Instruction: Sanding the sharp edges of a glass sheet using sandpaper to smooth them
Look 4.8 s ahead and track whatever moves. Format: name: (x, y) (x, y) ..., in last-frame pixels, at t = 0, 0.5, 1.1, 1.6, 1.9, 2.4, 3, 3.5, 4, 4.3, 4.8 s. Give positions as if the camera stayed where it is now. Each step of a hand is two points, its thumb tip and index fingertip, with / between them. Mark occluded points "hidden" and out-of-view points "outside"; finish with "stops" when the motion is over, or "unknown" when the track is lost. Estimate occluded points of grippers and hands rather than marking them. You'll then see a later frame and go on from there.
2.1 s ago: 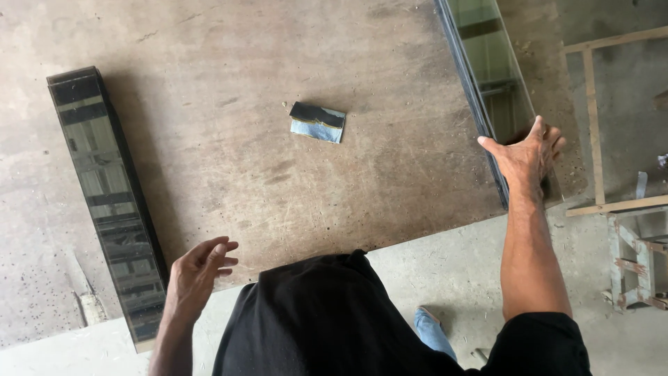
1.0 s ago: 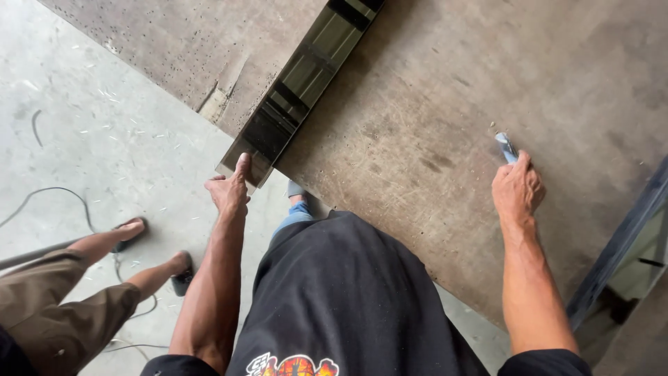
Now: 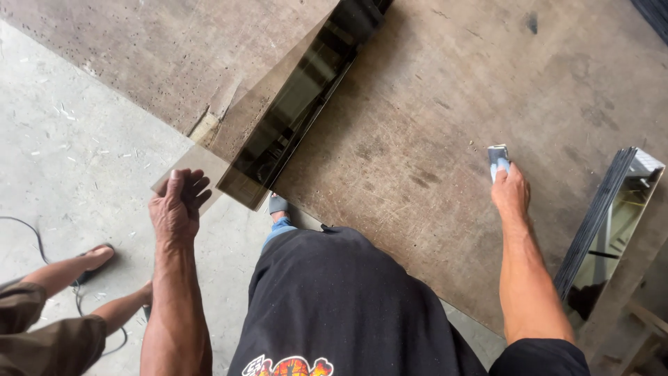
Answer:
black and blue sandpaper pad: (499, 161) (525, 168) (524, 134) (513, 137) (506, 137) (287, 96) (374, 121) (229, 114) (397, 147) (498, 185) (508, 181)
long tinted glass strip: (261, 104) (372, 140) (394, 138) (382, 135) (395, 146) (377, 144) (361, 139) (369, 148) (381, 151) (394, 156) (400, 152)
left hand: (177, 170)/(187, 172) (270, 125)/(274, 128) (328, 102)/(328, 101) (317, 110)/(318, 100) (321, 129)/(325, 123) (281, 126)/(278, 114) (285, 122)/(290, 115) (266, 120)/(271, 123) (302, 133)/(310, 122) (308, 132)/(310, 122) (315, 123)/(321, 117)
right hand: (504, 169)/(505, 173) (522, 182)/(519, 172) (494, 138)/(490, 144) (507, 151)/(514, 131) (480, 143)/(477, 127) (311, 118)/(309, 96) (368, 139)/(370, 119) (269, 142)/(262, 115) (397, 182)/(394, 151) (480, 199)/(485, 183) (495, 203)/(501, 183)

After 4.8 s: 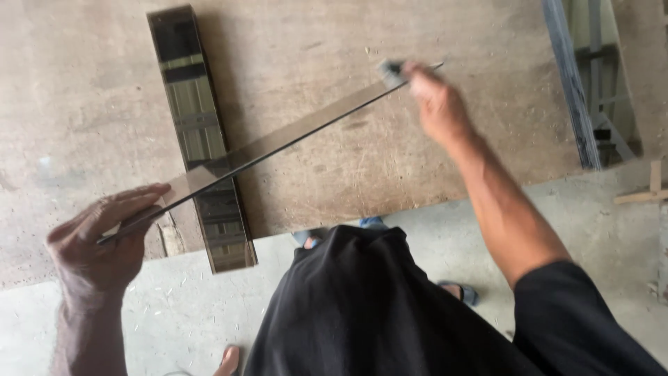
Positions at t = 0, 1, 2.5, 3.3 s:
black and blue sandpaper pad: (395, 71) (204, 191) (418, 71) (143, 192)
long tinted glass strip: (277, 144) (230, 178) (266, 152) (253, 140)
left hand: (160, 208)/(155, 202) (148, 198)/(131, 215) (161, 209)/(126, 193) (133, 154)/(89, 160)
right hand: (416, 91)/(403, 71) (249, 205)/(210, 191) (430, 94)/(419, 79) (202, 219)/(151, 211)

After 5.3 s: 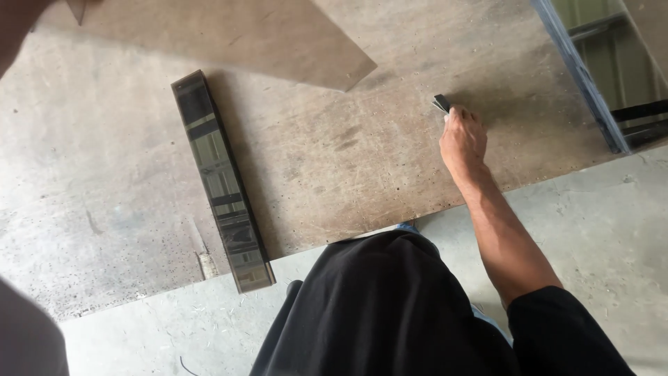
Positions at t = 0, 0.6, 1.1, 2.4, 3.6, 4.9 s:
black and blue sandpaper pad: (443, 104) (206, 124) (311, 54) (74, 273) (297, 130) (273, 133)
long tinted glass strip: (209, 37) (187, 172) (197, 177) (178, 223) (204, 209) (201, 198)
left hand: (84, 47)/(66, 16) (94, 228)/(101, 221) (107, 239)/(112, 238) (133, 268)/(145, 260) (152, 266)/(138, 258) (141, 261)/(126, 249)
right hand: (448, 118)/(452, 117) (216, 127)/(204, 140) (325, 67)/(306, 57) (73, 282)/(82, 265) (319, 140)/(303, 123) (295, 141)/(278, 129)

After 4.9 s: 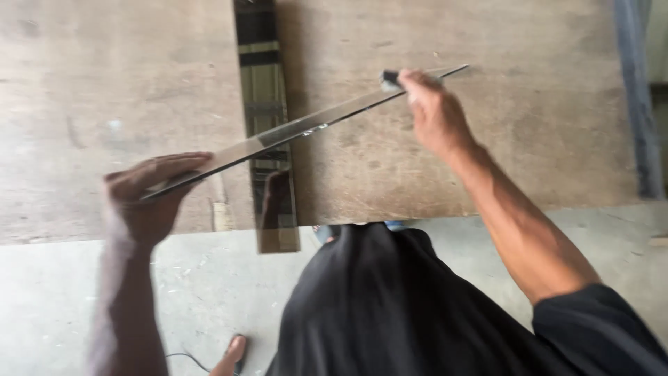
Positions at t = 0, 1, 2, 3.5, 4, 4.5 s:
black and blue sandpaper pad: (392, 79) (381, 98) (448, 10) (465, 52) (510, 78) (510, 78)
long tinted glass strip: (303, 127) (321, 122) (324, 112) (305, 116) (327, 115) (477, 88)
left hand: (212, 182)/(202, 163) (214, 192)/(207, 164) (232, 147)/(235, 142) (200, 161)/(199, 145) (199, 164)/(208, 148) unknown
right hand: (414, 96)/(400, 76) (420, 120)/(403, 92) (469, 8)/(429, 1) (486, 58)/(471, 50) (407, 112)/(462, 17) (563, 157)/(611, 98)

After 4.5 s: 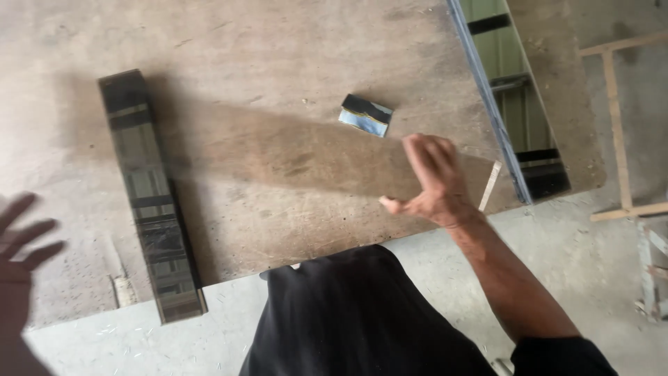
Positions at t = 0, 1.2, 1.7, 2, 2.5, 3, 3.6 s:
black and blue sandpaper pad: (365, 115) (365, 115) (357, 117) (351, 107) (366, 91) (388, 97) (347, 97)
long tinted glass strip: (287, 151) (505, 70) hidden hidden hidden hidden hidden
long tinted glass strip: (151, 196) (151, 196) (151, 196) (157, 210) (150, 233) (133, 253) (213, 202)
right hand: (382, 200)/(406, 141) (503, 120)/(561, 94) (363, 137)/(375, 98) (354, 122)/(357, 102) (370, 102)/(376, 96) (390, 104)/(398, 102) (355, 113)/(354, 112)

